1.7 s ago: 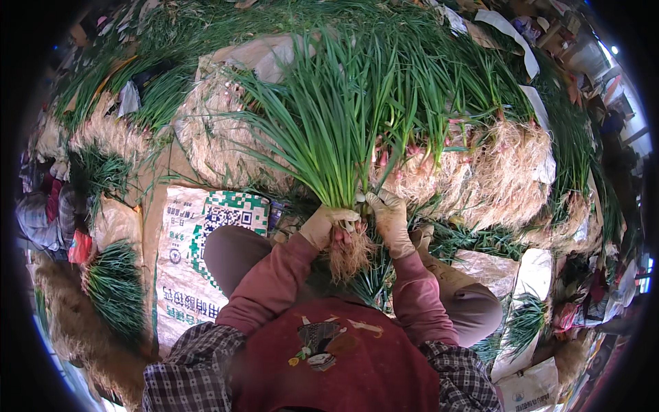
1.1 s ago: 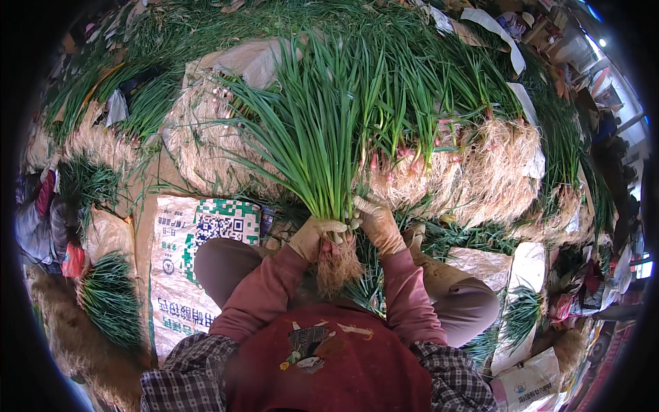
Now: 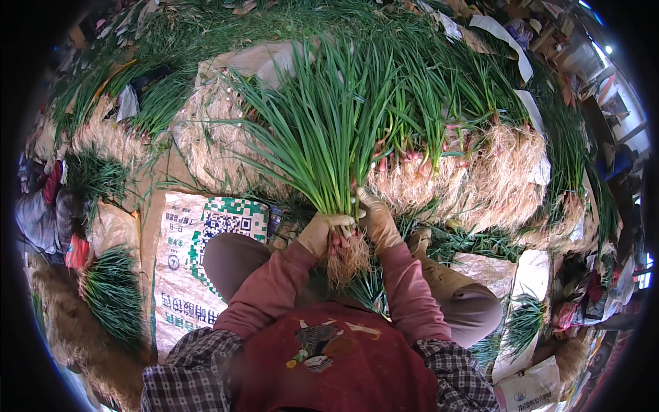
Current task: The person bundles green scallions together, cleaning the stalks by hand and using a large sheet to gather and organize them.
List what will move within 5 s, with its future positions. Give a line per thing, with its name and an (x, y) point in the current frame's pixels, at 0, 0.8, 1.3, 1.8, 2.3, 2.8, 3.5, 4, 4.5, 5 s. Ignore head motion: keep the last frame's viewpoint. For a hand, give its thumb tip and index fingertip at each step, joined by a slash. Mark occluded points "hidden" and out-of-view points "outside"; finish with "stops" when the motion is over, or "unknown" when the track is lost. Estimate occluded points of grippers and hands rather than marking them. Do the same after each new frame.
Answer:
bunch of green scallions: (327, 170) (329, 173) (341, 176) (335, 179) (339, 173) (321, 169) (331, 172) (325, 170) (314, 170) (314, 166)
left hand: (349, 219)/(357, 219) (356, 219)/(362, 200) (357, 230)/(366, 225) (357, 234)/(368, 222) (358, 226)/(360, 240) (346, 221)/(354, 207) (351, 219)/(360, 219) (338, 219)/(350, 215) (329, 220)/(343, 207) (337, 219)/(344, 203)
right hand: (361, 190)/(351, 196) (419, 188)/(420, 192) (372, 212)/(372, 217) (417, 210)/(430, 208) (367, 209)/(369, 215) (421, 173)/(427, 179) (378, 198)/(373, 200) (374, 235)/(374, 236) (462, 160)/(466, 156) (453, 165)/(458, 157)

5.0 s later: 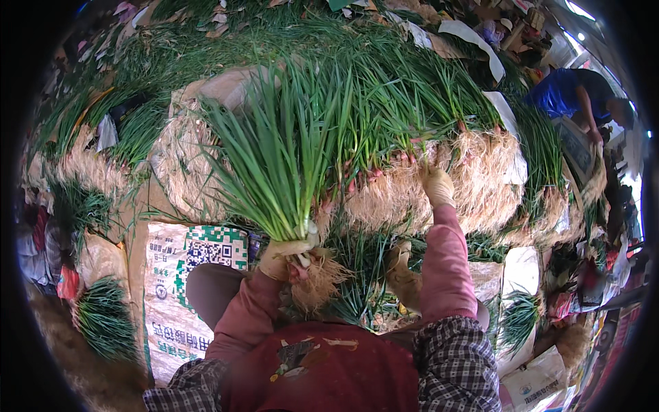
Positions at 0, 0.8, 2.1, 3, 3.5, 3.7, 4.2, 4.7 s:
left hand: (307, 245)/(313, 227) (300, 233)/(310, 222) (317, 239)/(328, 229) (325, 238)/(336, 237) (319, 240)/(330, 229) (316, 240)/(326, 245) (308, 246)/(319, 228) (305, 239)/(313, 227)
right hand: (425, 176)/(429, 168) (403, 164)/(406, 165) (394, 162)/(401, 165) (360, 214)/(361, 212) (360, 221)/(357, 220) (343, 218)/(333, 219) (359, 242)/(362, 245) (362, 161)/(369, 164)

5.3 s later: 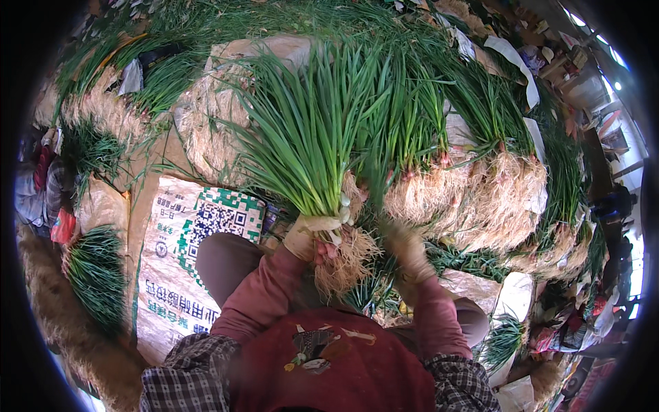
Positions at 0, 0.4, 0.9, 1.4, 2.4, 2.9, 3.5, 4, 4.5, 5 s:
bunch of green scallions: (312, 173) (319, 172) (329, 179) (331, 182) (300, 173) (299, 168) (306, 163) (324, 172) (332, 177) (331, 177)
left hand: (334, 222)/(344, 204) (342, 219)/(352, 218) (350, 221)/(357, 232) (349, 230)/(356, 225) (325, 226)/(337, 201) (324, 219)/(334, 198) (326, 216)/(339, 191) (345, 222)/(354, 209) (355, 227)/(367, 214) (353, 226)/(365, 216)
right hand: (387, 233)/(385, 226) (408, 173)/(414, 175) (380, 220)/(375, 222) (356, 215)/(358, 215) (365, 191)/(367, 181) (444, 148)/(444, 145) (478, 169)/(470, 168) (446, 173)/(450, 171) (407, 214)/(412, 203) (403, 190)/(411, 190)

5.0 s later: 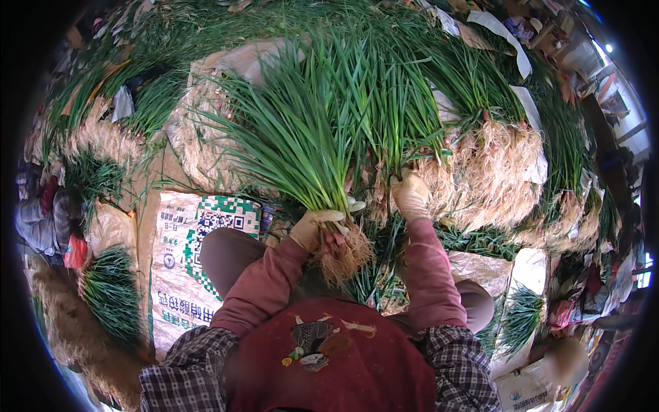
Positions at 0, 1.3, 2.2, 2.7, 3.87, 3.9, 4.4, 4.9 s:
bunch of green scallions: (311, 171) (315, 179) (292, 171) (305, 175) (319, 177) (319, 178) (320, 179) (325, 180)
left hand: (337, 216)/(350, 205) (337, 224)/(350, 212) (309, 216)/(329, 194) (314, 216)/(339, 199) (333, 220)/(345, 222) (333, 221)/(346, 221) (337, 224)/(357, 212) (342, 221)/(348, 238)
right hand: (391, 176)/(400, 175) (380, 179)/(395, 176) (383, 197)/(394, 189) (388, 270)/(390, 270) (367, 203)/(369, 204) (371, 206)/(374, 206) (392, 219)/(394, 218) (365, 209)/(371, 216)

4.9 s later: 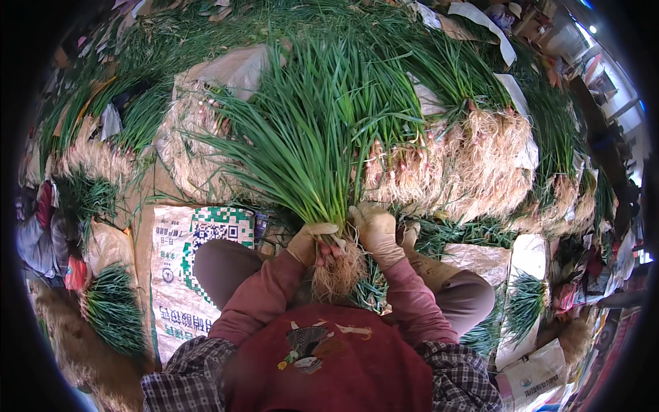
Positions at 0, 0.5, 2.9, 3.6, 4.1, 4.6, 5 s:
bunch of green scallions: (312, 182) (312, 182) (260, 179) (280, 177) (299, 176) (302, 176) (296, 174)
left hand: (332, 222)/(340, 238) (327, 231)/(345, 221) (275, 218)/(303, 197) (300, 222)/(320, 204) (316, 215)/(328, 224) (319, 220)/(334, 217) (317, 218)/(336, 201)
right hand: (355, 208)/(362, 215) (374, 202)/(380, 187) (344, 160)/(355, 162) (397, 155)/(401, 153) (352, 208)/(351, 200) (343, 215)/(348, 213) (384, 142)/(384, 144)

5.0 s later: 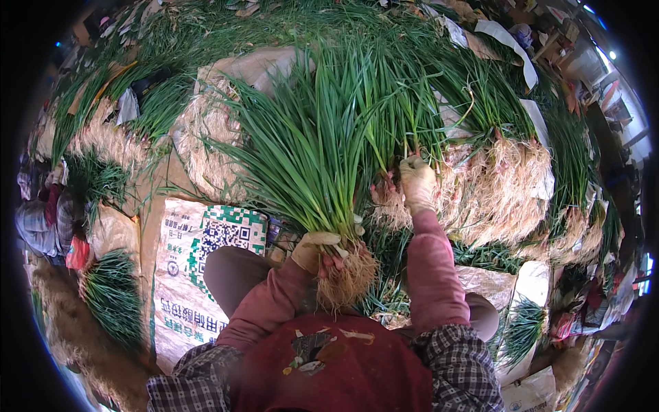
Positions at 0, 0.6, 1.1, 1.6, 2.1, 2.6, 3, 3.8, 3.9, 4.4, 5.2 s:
bunch of green scallions: (316, 188) (303, 190) (311, 195) (302, 202) (272, 205) (269, 202) (280, 196) (311, 194) (313, 193) (321, 194) (326, 196)
left hand: (335, 236)/(354, 219) (318, 238)/(343, 218) (328, 232)/(344, 233) (301, 246)/(332, 225) (271, 258)/(301, 230) (266, 252)/(301, 216) (281, 245)/(317, 214) (319, 242)/(347, 218) (322, 238)/(349, 217) (330, 241)/(359, 219) (334, 238)/(347, 242)
right hand: (405, 161)/(404, 163) (400, 156)/(408, 154) (372, 201)/(371, 206) (368, 272)/(368, 269) (361, 262)/(358, 256) (431, 145)/(437, 135) (448, 137)/(445, 135) (462, 201)/(470, 192) (454, 194)/(455, 187) (435, 182)/(434, 181) (383, 226)/(379, 232)

